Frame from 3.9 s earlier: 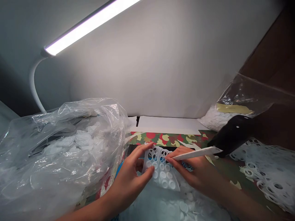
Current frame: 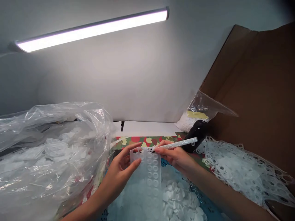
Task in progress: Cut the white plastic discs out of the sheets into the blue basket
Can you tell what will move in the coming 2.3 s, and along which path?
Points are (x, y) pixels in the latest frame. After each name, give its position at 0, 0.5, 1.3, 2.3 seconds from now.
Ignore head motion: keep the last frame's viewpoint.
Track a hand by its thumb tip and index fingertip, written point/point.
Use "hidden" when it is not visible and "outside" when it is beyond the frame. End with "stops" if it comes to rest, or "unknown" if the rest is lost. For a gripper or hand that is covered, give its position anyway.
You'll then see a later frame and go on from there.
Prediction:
white perforated plastic disc sheet: (146, 173) (135, 161) (132, 147) (135, 148)
white craft knife: (176, 144) (161, 127) (161, 124) (164, 131)
left hand: (142, 158)/(141, 142) (138, 135)/(139, 130) (137, 128)/(138, 127) (145, 133)/(145, 127)
right hand: (157, 149)/(159, 151) (145, 128)/(141, 127) (145, 126)/(142, 125) (145, 131)/(147, 134)

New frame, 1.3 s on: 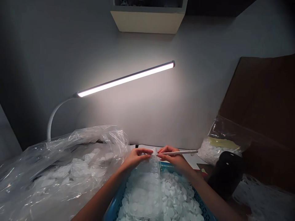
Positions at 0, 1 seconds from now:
white craft knife: (178, 153) (182, 163)
left hand: (152, 155)/(153, 153) (160, 163)/(160, 155)
right hand: (160, 153)/(157, 152) (160, 160)/(162, 163)

